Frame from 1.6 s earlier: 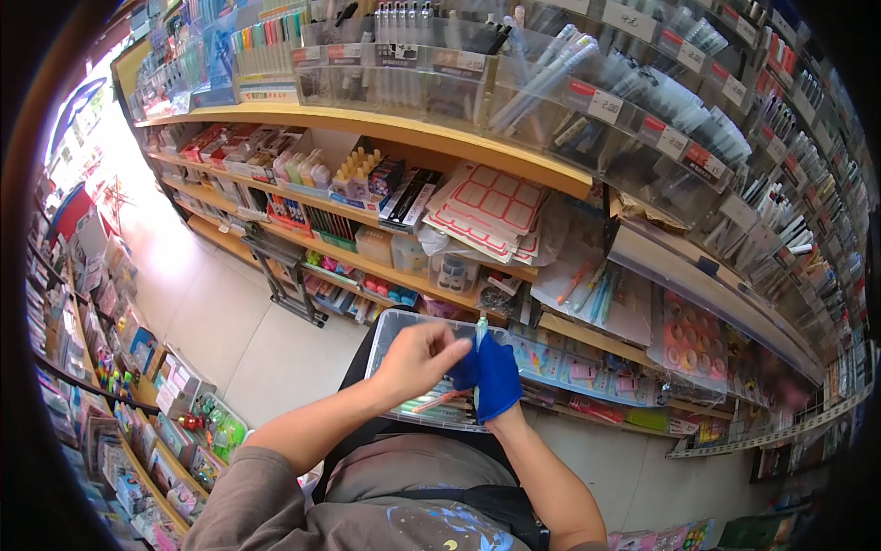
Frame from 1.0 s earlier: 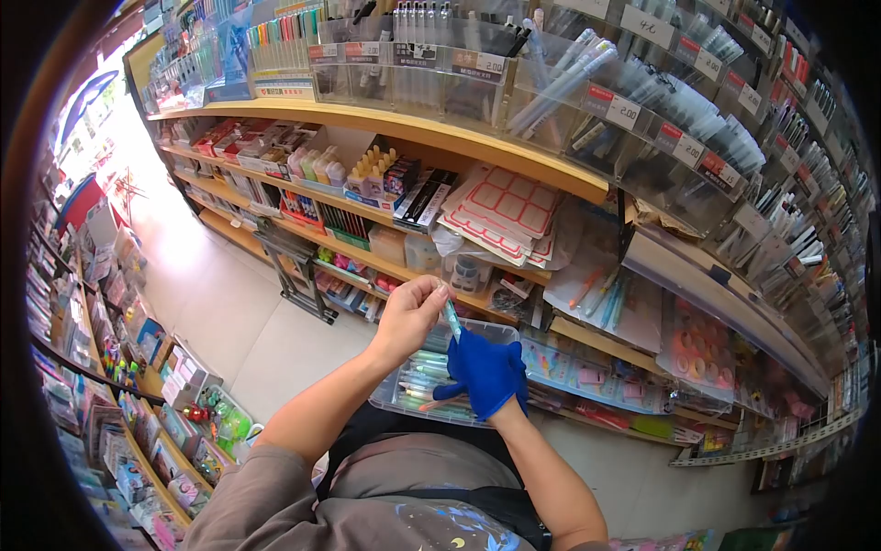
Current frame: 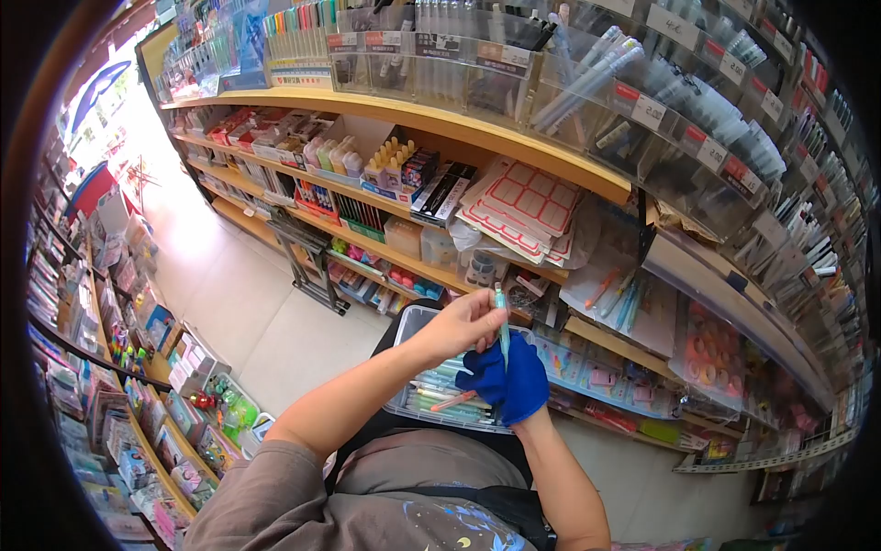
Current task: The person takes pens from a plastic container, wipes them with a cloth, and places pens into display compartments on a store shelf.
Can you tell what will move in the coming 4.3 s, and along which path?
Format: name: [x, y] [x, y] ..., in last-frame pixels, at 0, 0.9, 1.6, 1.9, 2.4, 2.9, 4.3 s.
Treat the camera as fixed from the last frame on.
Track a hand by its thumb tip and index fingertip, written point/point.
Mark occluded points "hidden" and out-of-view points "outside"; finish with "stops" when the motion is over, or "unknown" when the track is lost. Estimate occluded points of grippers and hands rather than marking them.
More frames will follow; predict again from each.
blue cloth: [512, 380] [508, 382] [544, 398] [542, 395] [543, 366] [531, 360] [525, 377]
mint green pen: [502, 325] [489, 302] hidden hidden hidden hidden hidden
orange pen: [454, 401] [454, 401] [454, 401] [454, 401] [454, 401] [481, 385] [503, 366]
left hand: [506, 311]/[506, 318] [483, 274]/[495, 276] [651, 301]/[654, 275] [658, 289]/[660, 273] [468, 362]/[461, 351] [448, 399]/[445, 387] [490, 386]/[483, 397]
right hand: [503, 341]/[488, 346] [494, 353]/[485, 363] [479, 369]/[472, 352] [482, 367]/[476, 353] [570, 345]/[552, 326] [557, 338]/[537, 316] [518, 338]/[498, 351]

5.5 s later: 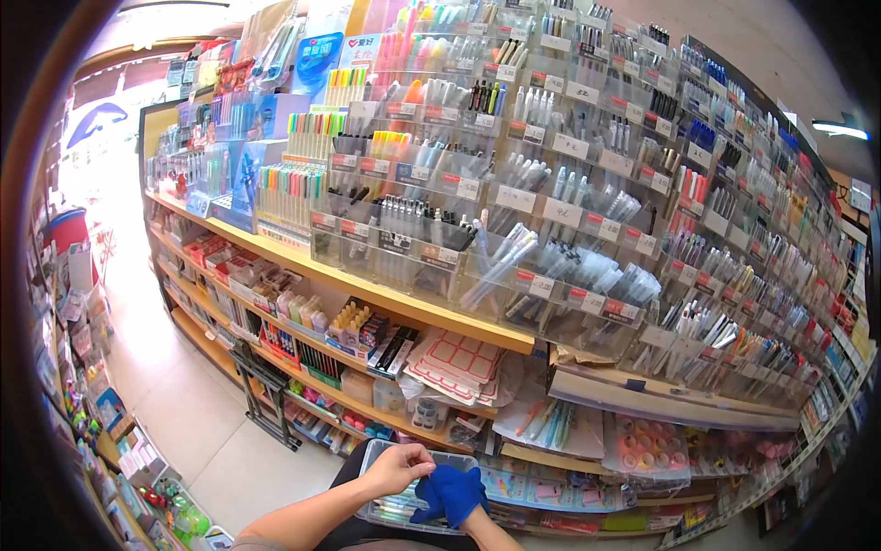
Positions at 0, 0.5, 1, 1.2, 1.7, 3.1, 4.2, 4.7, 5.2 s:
blue cloth: [452, 493] [450, 495] [452, 493] [454, 485] [462, 484] [486, 481] [458, 481] [450, 490] [448, 488]
orange pen: [425, 470] [416, 458] [389, 419] [423, 450] [449, 423] [536, 414] stops
pale yellow pen: hidden hidden hidden hidden hidden hidden [427, 474] [431, 447] [429, 466]
left hand: [433, 466]/[431, 467] [412, 440]/[416, 445] [379, 397]/[378, 408] [423, 429]/[417, 434] [454, 405]/[452, 414] [457, 454]/[448, 449] [422, 473]/[422, 464] [434, 439]/[434, 444] [425, 443]/[430, 450]
right hand: [422, 477]/[422, 483] [420, 477]/[420, 485] [432, 476]/[427, 482] [432, 467]/[430, 470] [431, 472]/[438, 475] [491, 462]/[479, 463] [444, 460]/[437, 463] [426, 477]/[429, 482] [439, 462]/[429, 471]

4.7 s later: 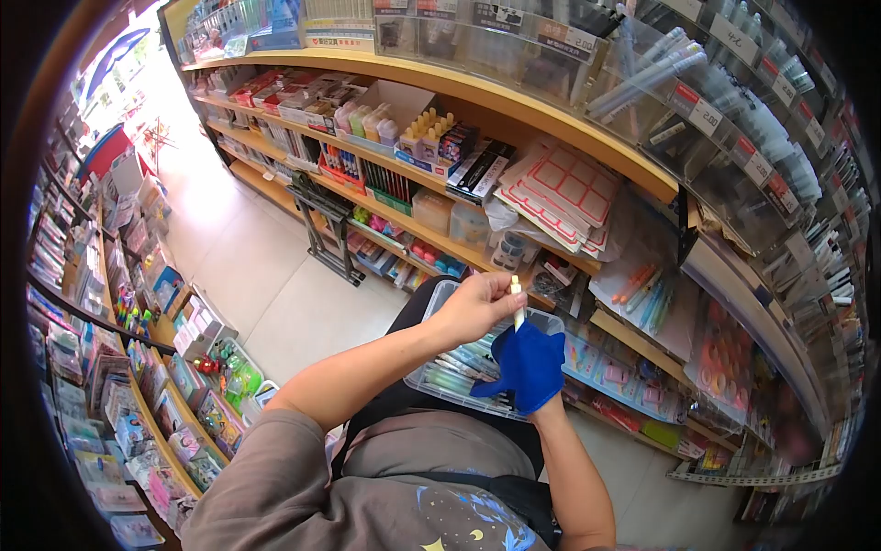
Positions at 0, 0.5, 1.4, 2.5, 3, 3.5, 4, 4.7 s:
blue cloth: [529, 366] [528, 365] [533, 373] [563, 365] [559, 375] [564, 382] [550, 373] [569, 354]
pale yellow pen: [518, 306] [512, 334] [526, 290] [528, 363] [618, 309] hidden hidden hidden
left hand: [526, 297]/[524, 304] [513, 300]/[517, 312] [530, 310]/[533, 318] [515, 382]/[504, 383] [619, 316]/[606, 333] [651, 287]/[647, 270] [647, 289]/[645, 272] [462, 349]/[469, 344]
right hand: [503, 344]/[505, 352] [524, 328]/[509, 337] [487, 365]/[501, 348] [531, 352]/[545, 342] [553, 330]/[541, 339] [538, 341]/[533, 324] [526, 344]/[528, 333] [580, 318]/[577, 325]

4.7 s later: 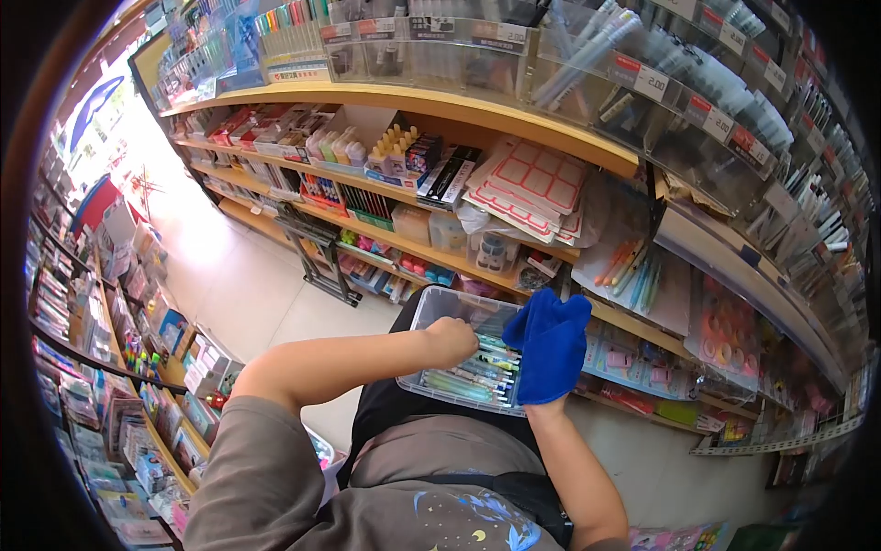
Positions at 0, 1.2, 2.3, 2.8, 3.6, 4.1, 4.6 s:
blue cloth: [549, 343] [531, 354] [505, 360] [525, 367] [545, 360] [544, 374] [548, 373]
green and yellow pen: hidden [509, 356] [454, 280] [507, 295] [531, 281] hidden hidden
left hand: [453, 353]/[460, 347] [490, 387]/[497, 393] [427, 243]/[441, 248] [518, 303]/[523, 305] [530, 252]/[538, 267] [640, 276]/[621, 266] [652, 263]/[640, 249]
right hand: [556, 306]/[553, 313] [536, 316]/[513, 324] [485, 341]/[476, 343] [497, 340]/[492, 328] [529, 327]/[521, 329] [504, 339]/[495, 330] [511, 335]/[500, 325]

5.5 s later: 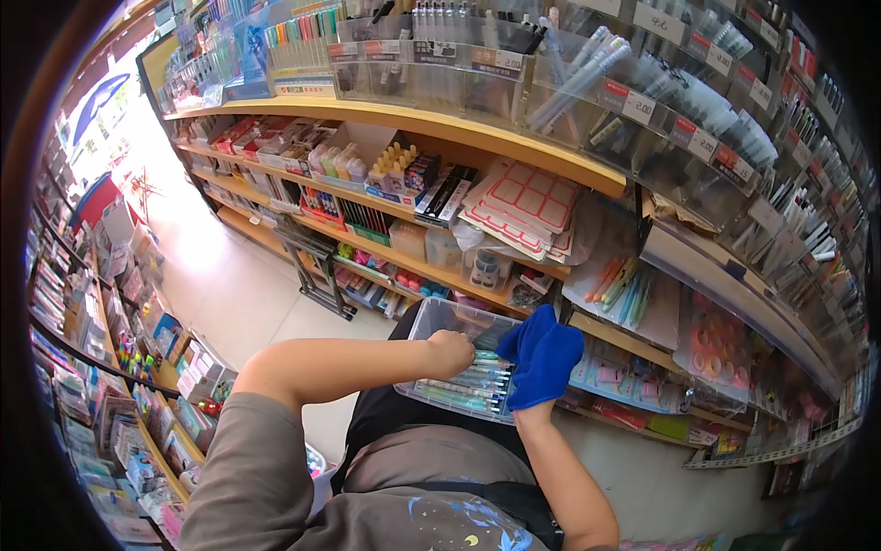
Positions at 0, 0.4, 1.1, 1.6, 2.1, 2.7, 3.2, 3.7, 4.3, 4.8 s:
blue cloth: [542, 355] [540, 358] [521, 369] [518, 369] [512, 369] [509, 376] [510, 380] [502, 385] [507, 380] [508, 380]
mint green pen: hidden [484, 343] [502, 361] [498, 363] [492, 364] [494, 364] [495, 364] [466, 356] [478, 336] [488, 318]
left hand: [456, 360]/[460, 353] [456, 362]/[461, 354] [489, 388]/[494, 382] [492, 389]/[484, 385] [492, 389]/[472, 383] [495, 345]/[495, 338] [495, 347]/[493, 347] [447, 281]/[450, 290] [497, 332]/[492, 330] [494, 320]/[495, 323]
right hand: [548, 329]/[533, 336] [546, 330]/[537, 332] [502, 347]/[489, 349] [512, 334]/[489, 337] [505, 342]/[489, 347] [484, 355]/[482, 363] [503, 342]/[487, 361] [468, 356]/[465, 376] [490, 344]/[475, 350] [486, 351]/[477, 362]

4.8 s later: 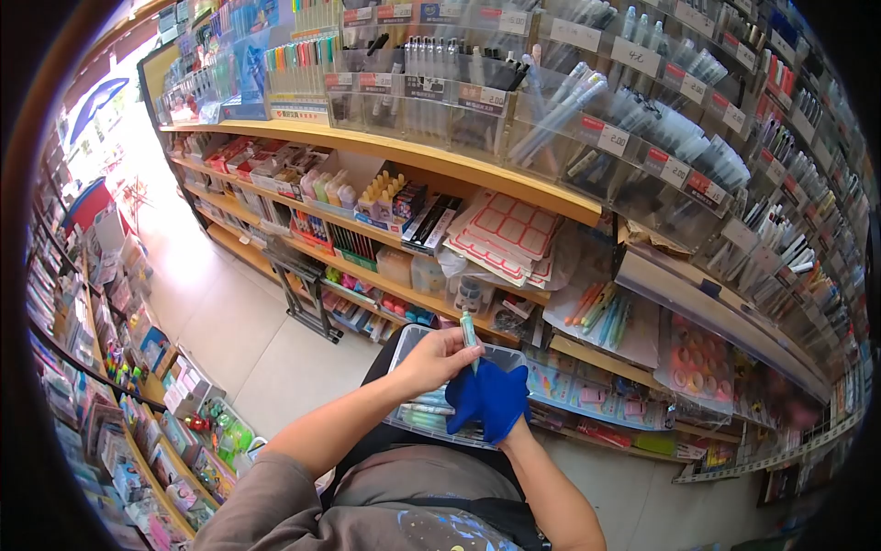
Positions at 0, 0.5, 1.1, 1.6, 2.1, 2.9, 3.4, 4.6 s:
blue cloth: [490, 398] [493, 393] [497, 393] [506, 397] [523, 424] [519, 383] [512, 380] [488, 388]
mint green pen: [471, 340] [465, 333] [449, 300] [530, 322] hidden hidden hidden hidden
left hand: [476, 342]/[477, 345] [474, 324]/[470, 331] [450, 284]/[447, 297] [543, 306]/[532, 322] [653, 337]/[638, 310] [434, 377]/[436, 374] [431, 380]/[436, 375] [465, 412]/[474, 418]
right hand: [468, 371]/[460, 382] [483, 360]/[470, 370] [494, 362]/[477, 380] [487, 361]/[481, 377] [471, 385]/[456, 380] [525, 349]/[513, 369] [518, 347]/[507, 367] [461, 378]/[462, 371]

